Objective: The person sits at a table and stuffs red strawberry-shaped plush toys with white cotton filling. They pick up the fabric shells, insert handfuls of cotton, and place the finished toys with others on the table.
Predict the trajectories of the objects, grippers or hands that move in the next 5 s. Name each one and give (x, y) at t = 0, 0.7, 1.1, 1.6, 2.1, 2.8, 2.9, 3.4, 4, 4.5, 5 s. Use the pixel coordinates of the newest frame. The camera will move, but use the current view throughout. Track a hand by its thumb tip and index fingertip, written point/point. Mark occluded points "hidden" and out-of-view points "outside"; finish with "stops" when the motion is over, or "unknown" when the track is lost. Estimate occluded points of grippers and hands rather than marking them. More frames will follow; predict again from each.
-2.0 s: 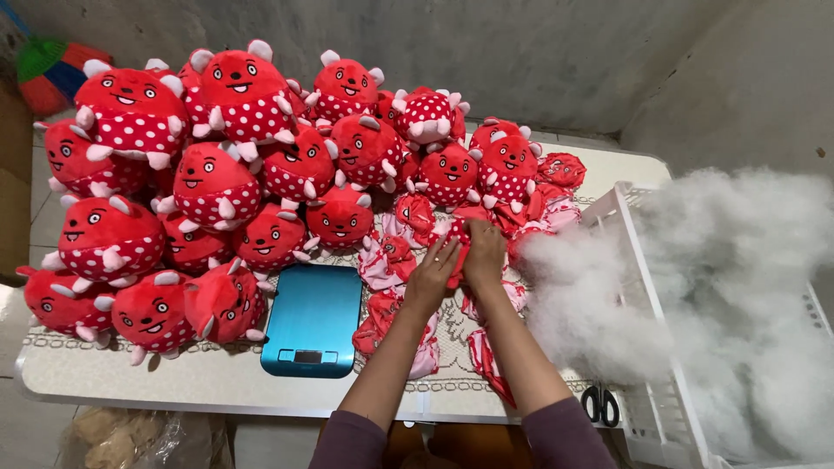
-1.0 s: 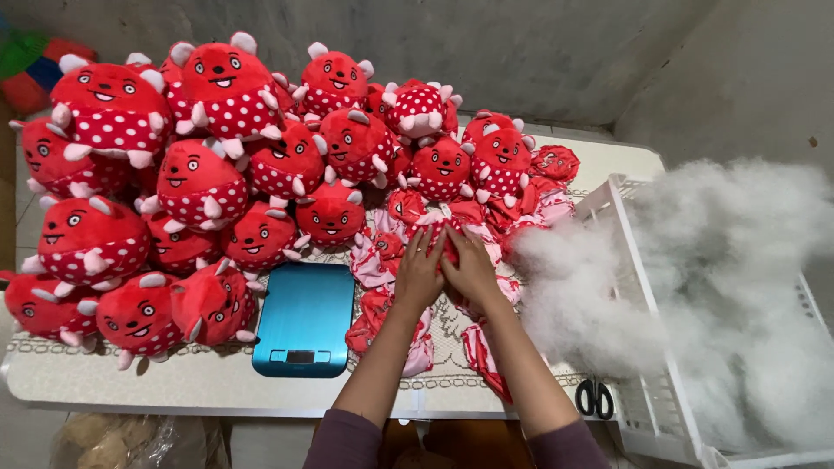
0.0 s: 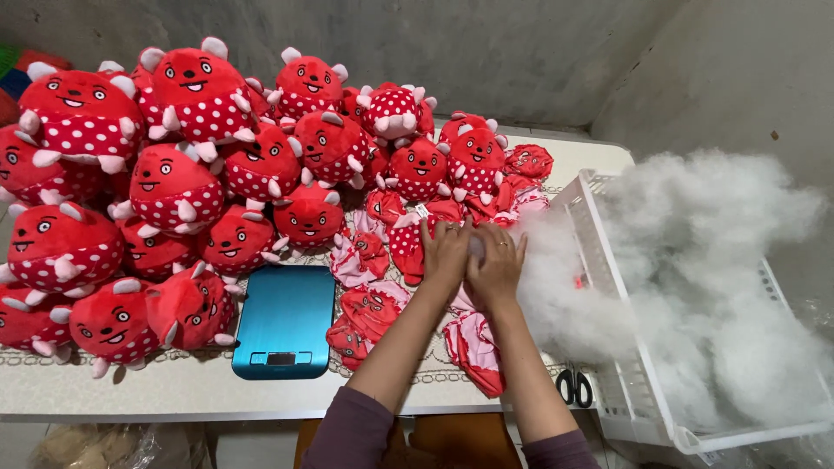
small white cotton tuft: (476, 246) (475, 251) (474, 247) (468, 251) (469, 249) (438, 248) (439, 248) (448, 237) (422, 253) (429, 257) (435, 257)
left hand: (465, 243)/(473, 217) (459, 248)/(459, 247) (459, 249)/(465, 240) (460, 247)/(459, 243) (451, 247)/(450, 249) (444, 249)/(430, 239) (444, 249)/(430, 238) (424, 260)/(421, 227) (410, 257)/(409, 242) (417, 254)/(421, 236) (423, 257)/(425, 246)
right hand: (474, 254)/(474, 231) (491, 251)/(489, 243) (490, 247)/(489, 238) (474, 244)/(467, 235) (491, 242)/(487, 227) (481, 237)/(486, 227) (479, 235)/(485, 221) (447, 242)/(459, 213) (418, 260)/(417, 256) (426, 259)/(433, 239) (428, 258)/(436, 244)

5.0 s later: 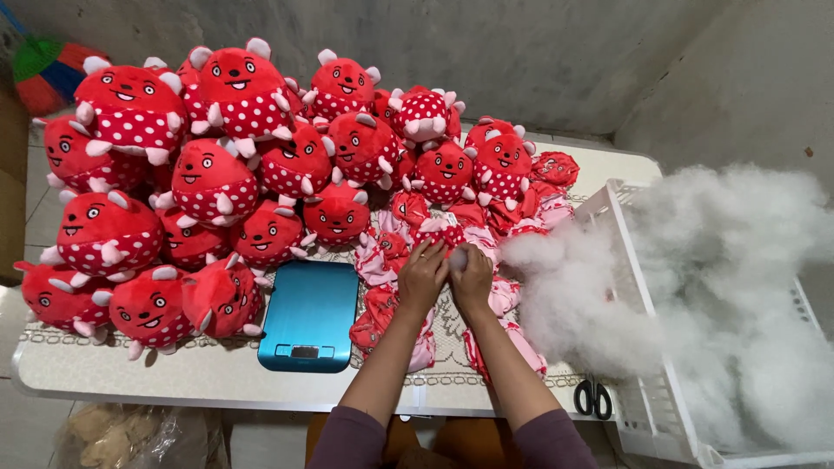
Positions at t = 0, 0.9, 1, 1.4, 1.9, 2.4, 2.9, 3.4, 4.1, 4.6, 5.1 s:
red polka-dot plush shell: (444, 237) (444, 236) (444, 236) (451, 238) (444, 242) (439, 243) (440, 243) (443, 243) (443, 250) (445, 255) (446, 249)
left hand: (445, 259)/(448, 248) (443, 257)/(445, 235) (443, 257)/(444, 235) (449, 266)/(451, 235) (437, 259)/(452, 234) (439, 260)/(433, 229) (439, 261)/(443, 236) (433, 261)/(433, 230) (437, 268)/(441, 236) (445, 268)/(447, 252) (442, 268)/(446, 253)
right hand: (450, 259)/(459, 246) (447, 252)/(449, 241) (449, 249)/(451, 235) (461, 235)/(461, 223) (462, 254)/(462, 243) (443, 262)/(443, 242) (450, 234)/(448, 233) (446, 269)/(442, 231) (453, 257)/(451, 251) (451, 252)/(442, 236) (454, 246)/(444, 231)

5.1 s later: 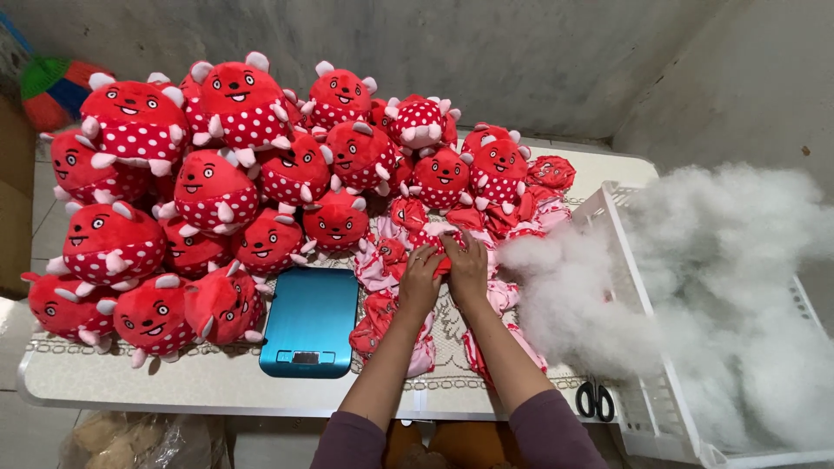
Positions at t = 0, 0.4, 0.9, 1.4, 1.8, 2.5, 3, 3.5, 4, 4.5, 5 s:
left hand: (440, 272)/(444, 257) (432, 264)/(431, 249) (434, 266)/(429, 237) (429, 268)/(432, 245) (433, 265)/(434, 257) (429, 272)/(434, 238) (433, 273)/(444, 240) (449, 264)/(454, 243) (487, 255)/(493, 232) (483, 262)/(484, 252) (490, 252)/(489, 247)
right hand: (451, 250)/(441, 235) (450, 258)/(447, 239) (446, 262)/(438, 244) (443, 261)/(437, 244) (448, 257)/(444, 251) (447, 258)/(437, 234) (445, 262)/(438, 247) (500, 268)/(528, 216) (495, 261)/(496, 239) (512, 251)/(509, 249) (502, 251)/(501, 245)

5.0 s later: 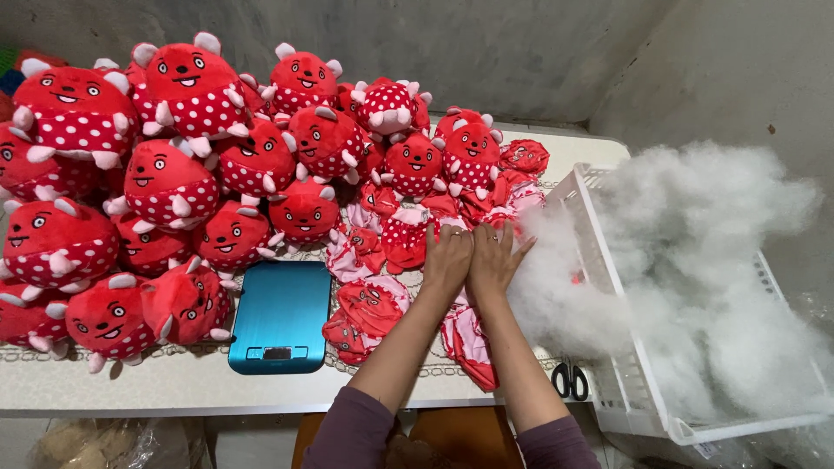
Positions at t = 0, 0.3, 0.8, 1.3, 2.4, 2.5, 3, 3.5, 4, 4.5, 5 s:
small white cotton tuft: (473, 245) (475, 245) (470, 247) (466, 249) (437, 244) (432, 240) (417, 244) (406, 254) (406, 254) hidden hidden
left hand: (466, 241)/(464, 235) (467, 252)/(466, 247) (457, 239)/(468, 217) (460, 258)/(457, 242) (434, 248)/(427, 239) (433, 249)/(421, 240) (417, 248)/(406, 236) (399, 252)/(393, 238) (406, 258)/(402, 246) (403, 249)/(403, 237) (415, 257)/(418, 245)
right hand: (477, 239)/(477, 233) (482, 238)/(483, 233) (469, 240)/(468, 219) (477, 241)/(475, 230) (444, 254)/(441, 217) (448, 244)/(451, 219) (421, 249)/(415, 225) (412, 258)/(408, 257) (409, 255)/(410, 245) (410, 260)/(405, 260) (415, 254)/(416, 241)

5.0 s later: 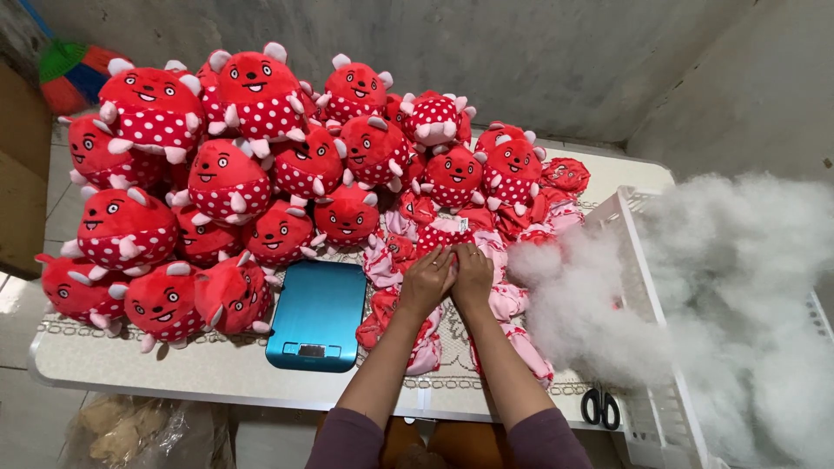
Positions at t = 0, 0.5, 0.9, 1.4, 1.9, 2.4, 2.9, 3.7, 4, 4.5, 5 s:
left hand: (452, 266)/(455, 255) (433, 271)/(451, 234) (426, 266)/(438, 232) (443, 264)/(456, 243) (426, 260)/(432, 230) (437, 261)/(453, 239) (431, 262)/(442, 235) (437, 266)/(447, 246) (437, 263)/(445, 247) (443, 274)/(451, 248) (441, 268)/(453, 245)
right hand: (450, 263)/(453, 250) (459, 262)/(462, 257) (442, 262)/(443, 257) (455, 238)/(459, 237) (441, 261)/(438, 247) (459, 241)/(455, 236) (456, 265)/(443, 237) (462, 244)/(458, 234) (462, 266)/(452, 230) (465, 249)/(463, 242) (460, 256)/(460, 237)

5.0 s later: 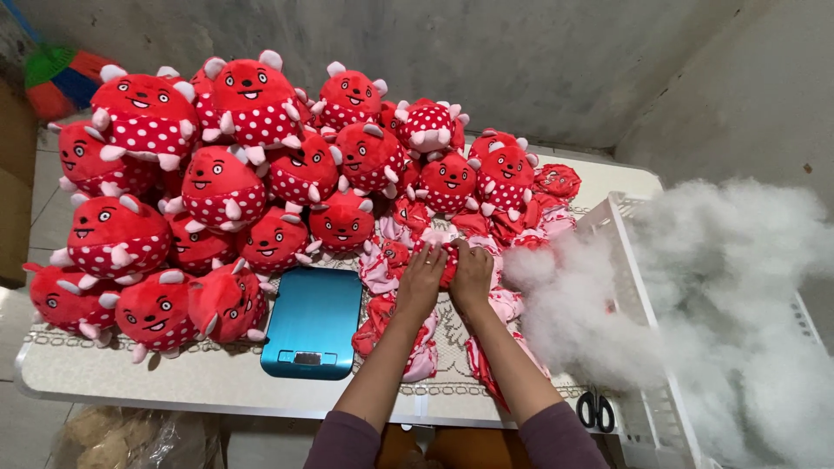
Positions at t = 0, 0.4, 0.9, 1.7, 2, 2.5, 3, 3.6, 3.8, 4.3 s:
left hand: (436, 274)/(447, 251) (434, 273)/(446, 254) (422, 273)/(439, 242) (427, 276)/(437, 260) (430, 273)/(436, 269) (441, 283)/(442, 268) (439, 283)/(441, 266) (432, 275)/(440, 251) stops
right hand: (454, 262)/(454, 243) (454, 258)/(453, 245) (459, 268)/(462, 240) (454, 269)/(448, 260) (449, 263)/(444, 249) (445, 265)/(443, 258) (452, 266)/(447, 250) (451, 277)/(446, 263) (450, 272)/(441, 247) (453, 266)/(445, 253)

